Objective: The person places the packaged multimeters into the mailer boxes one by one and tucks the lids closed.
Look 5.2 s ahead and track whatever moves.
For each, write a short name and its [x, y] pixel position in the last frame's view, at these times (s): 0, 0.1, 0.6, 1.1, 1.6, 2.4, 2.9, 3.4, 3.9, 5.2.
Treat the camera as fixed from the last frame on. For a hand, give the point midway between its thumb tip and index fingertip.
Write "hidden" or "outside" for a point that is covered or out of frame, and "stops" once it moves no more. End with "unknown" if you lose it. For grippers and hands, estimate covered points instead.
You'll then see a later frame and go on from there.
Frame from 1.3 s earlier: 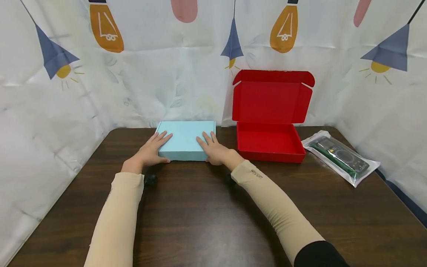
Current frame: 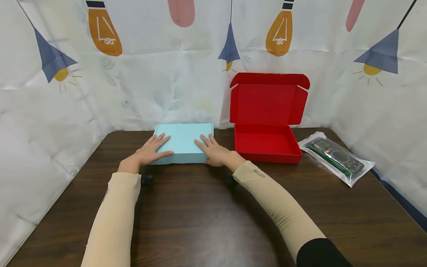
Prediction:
left hand: [163, 145] [163, 145] [164, 145] [179, 146] [190, 140] [214, 137] [229, 137] [233, 136] [231, 138] [233, 142]
right hand: [192, 152] [193, 153] [199, 157] [208, 158] [227, 150] [279, 128] [305, 133] [317, 143] [316, 148] [316, 149]

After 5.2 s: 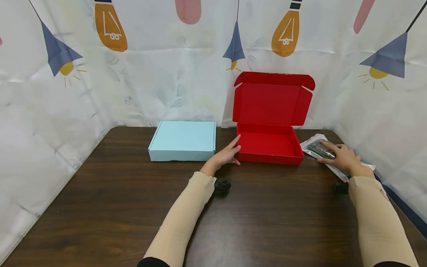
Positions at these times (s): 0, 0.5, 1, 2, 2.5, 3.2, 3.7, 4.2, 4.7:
multimeter in plastic pouch: [336, 159] [338, 160] [344, 156] [335, 147] [325, 139] [301, 133] [287, 130] [275, 132] [273, 134]
right hand: [318, 151] [320, 150] [326, 147] [317, 141] [308, 137] [287, 134] [273, 131] [261, 133] [258, 137]

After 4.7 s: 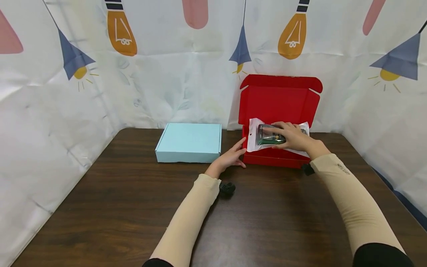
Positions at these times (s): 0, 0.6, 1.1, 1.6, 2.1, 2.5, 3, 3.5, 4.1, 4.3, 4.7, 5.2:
multimeter in plastic pouch: [279, 136] [274, 142] [273, 144] stops
left hand: [241, 144] [241, 144] [241, 143] [241, 143] [240, 143] [241, 143] [241, 143] [234, 132] [234, 117] [235, 117] [236, 119] [237, 122]
right hand: [264, 139] [259, 146] [257, 148] [257, 148] [256, 149] [258, 144] [266, 143] [297, 122] [306, 118] [307, 117] [305, 118] [302, 123]

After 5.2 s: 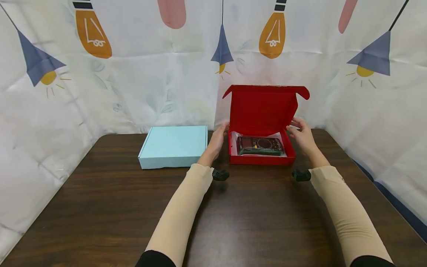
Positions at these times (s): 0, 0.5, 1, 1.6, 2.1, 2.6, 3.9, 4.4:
red mailer box: [263, 128] [263, 129] [262, 132] [262, 135] [261, 135] [262, 135] [262, 138] [261, 141]
left hand: [222, 124] [221, 125] [220, 128] [221, 130] [222, 124] [220, 105] [227, 119] [227, 128]
right hand: [286, 121] [284, 124] [283, 126] [285, 128] [294, 115] [300, 105] [292, 114] [291, 122]

